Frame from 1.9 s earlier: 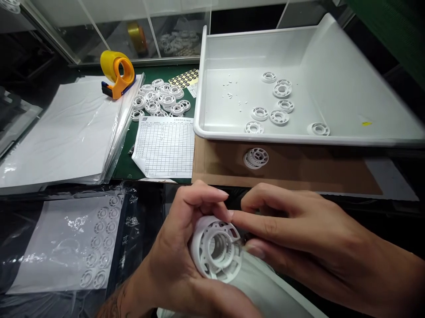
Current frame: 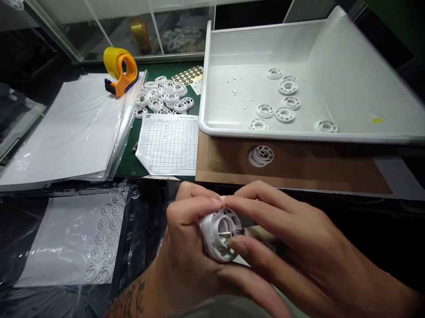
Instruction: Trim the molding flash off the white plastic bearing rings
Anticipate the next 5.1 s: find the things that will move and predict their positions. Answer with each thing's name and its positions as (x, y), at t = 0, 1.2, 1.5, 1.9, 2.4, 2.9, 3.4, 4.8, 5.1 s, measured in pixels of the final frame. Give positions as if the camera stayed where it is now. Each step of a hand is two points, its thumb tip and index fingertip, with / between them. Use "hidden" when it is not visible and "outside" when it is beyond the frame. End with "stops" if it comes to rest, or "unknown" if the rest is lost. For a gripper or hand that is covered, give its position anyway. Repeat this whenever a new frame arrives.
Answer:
small metal trimming knife: (249, 232) (321, 258) (298, 255) (318, 258) (308, 231) (312, 214) (315, 200) (262, 229) (265, 229)
white plastic bearing ring: (224, 234) hidden hidden (231, 232) (255, 204) (266, 174) (273, 152) stops
white plastic bearing ring: hidden hidden hidden hidden (217, 209) (212, 210) (221, 211) (241, 231) (242, 235)
stack of white bearing rings: (212, 234) (214, 229) (216, 231) (212, 229) (217, 224) (215, 227) (223, 228) (224, 231) (224, 235)
left hand: (313, 303)/(225, 214) (263, 296)/(216, 202) (269, 304)/(221, 205) (253, 309)/(216, 203) (203, 213)/(221, 185) (173, 205)/(215, 177) (189, 209)/(222, 172) (250, 284)/(227, 195) (254, 292)/(222, 197)
right hand: (238, 234)/(213, 213) (263, 255)/(250, 235) (256, 250)/(233, 221) (259, 252)/(240, 235) (264, 216)/(252, 209) unknown

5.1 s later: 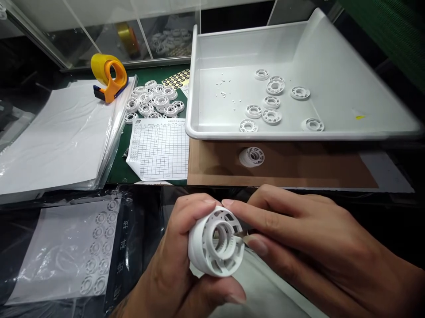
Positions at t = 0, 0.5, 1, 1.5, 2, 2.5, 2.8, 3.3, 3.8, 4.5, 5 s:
small metal trimming knife: (244, 234) (243, 236) (241, 233) (241, 234) (240, 225) (316, 259) (298, 248) (308, 289) (315, 281) (259, 251) (232, 236)
white plastic bearing ring: (223, 241) (222, 242) (220, 238) (220, 239) (219, 233) (213, 230) (212, 233) (214, 237) (213, 241) (199, 244) (207, 258)
stack of white bearing rings: (205, 243) (204, 244) (202, 240) (203, 239) (203, 234) (198, 233) (198, 237) (197, 242) (196, 245) (184, 249) (192, 260)
left hand: (234, 300)/(203, 204) (238, 305)/(214, 203) (232, 308)/(209, 201) (235, 313)/(209, 203) (222, 287)/(213, 199) (212, 273)/(212, 199) (204, 259)/(215, 202) (219, 277)/(209, 203) (224, 287)/(203, 206) (186, 244)/(214, 215) (192, 240)/(226, 248)
right hand: (249, 233)/(226, 223) (250, 237)/(223, 222) (247, 233)/(227, 234) (243, 235)/(221, 221) (246, 225)/(236, 233) (264, 266)/(254, 245) (256, 227)/(258, 244) (247, 244)/(229, 246) (250, 252)/(232, 252) (244, 241)/(211, 218) (229, 238)/(198, 229)

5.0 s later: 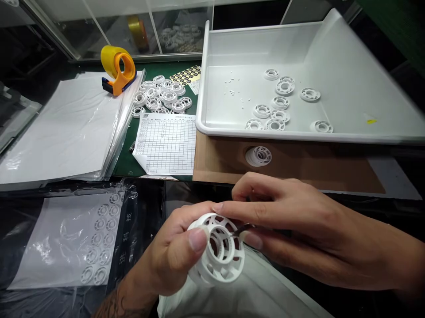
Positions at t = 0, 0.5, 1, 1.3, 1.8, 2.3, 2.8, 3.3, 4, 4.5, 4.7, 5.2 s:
small metal trimming knife: (246, 229) (245, 231) (261, 214) (265, 212) (238, 228) (241, 241) (274, 236) (268, 239) (259, 243) (324, 213) (337, 220) (350, 250)
white plastic bearing ring: (221, 248) (223, 250) (216, 246) (214, 244) (223, 243) (221, 246) (237, 210) (265, 154) stops
white plastic bearing ring: hidden hidden hidden hidden hidden hidden (213, 211) (203, 223) (222, 214) (272, 186) (279, 188) (274, 207)
stack of white bearing rings: (206, 250) (208, 249) (204, 251) (202, 250) (205, 239) (201, 244) (212, 217) (204, 235) (216, 224) (210, 221) (211, 224) (215, 225)
left hand: (210, 229)/(237, 241) (218, 238)/(241, 253) (213, 225)/(235, 246) (209, 220)/(229, 246) (208, 234)/(246, 231) (209, 283)/(235, 216) (205, 206)/(229, 188) (167, 195)/(222, 191) (195, 207)/(227, 178) (159, 198)/(226, 174) (153, 206)/(226, 175) (155, 217)/(228, 174)
right hand: (242, 231)/(210, 220) (244, 232)/(210, 223) (241, 227)/(208, 218) (240, 227)/(212, 216) (235, 228)/(216, 224) (238, 245)/(204, 213) (251, 220)/(242, 215) (262, 162)/(262, 155) (239, 239)/(231, 233) (274, 204)/(266, 199) (278, 204)/(271, 202) (282, 225)/(267, 223)

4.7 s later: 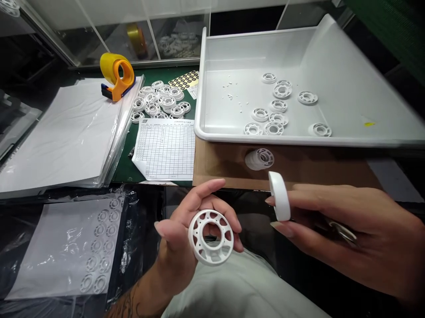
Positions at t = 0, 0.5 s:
small metal trimming knife: (340, 231) (355, 264)
white plastic bearing ring: (280, 196) (276, 216)
left hand: (153, 220)/(226, 183) (155, 232)/(228, 182)
right hand: (280, 213)/(272, 210) (284, 235)/(269, 233)

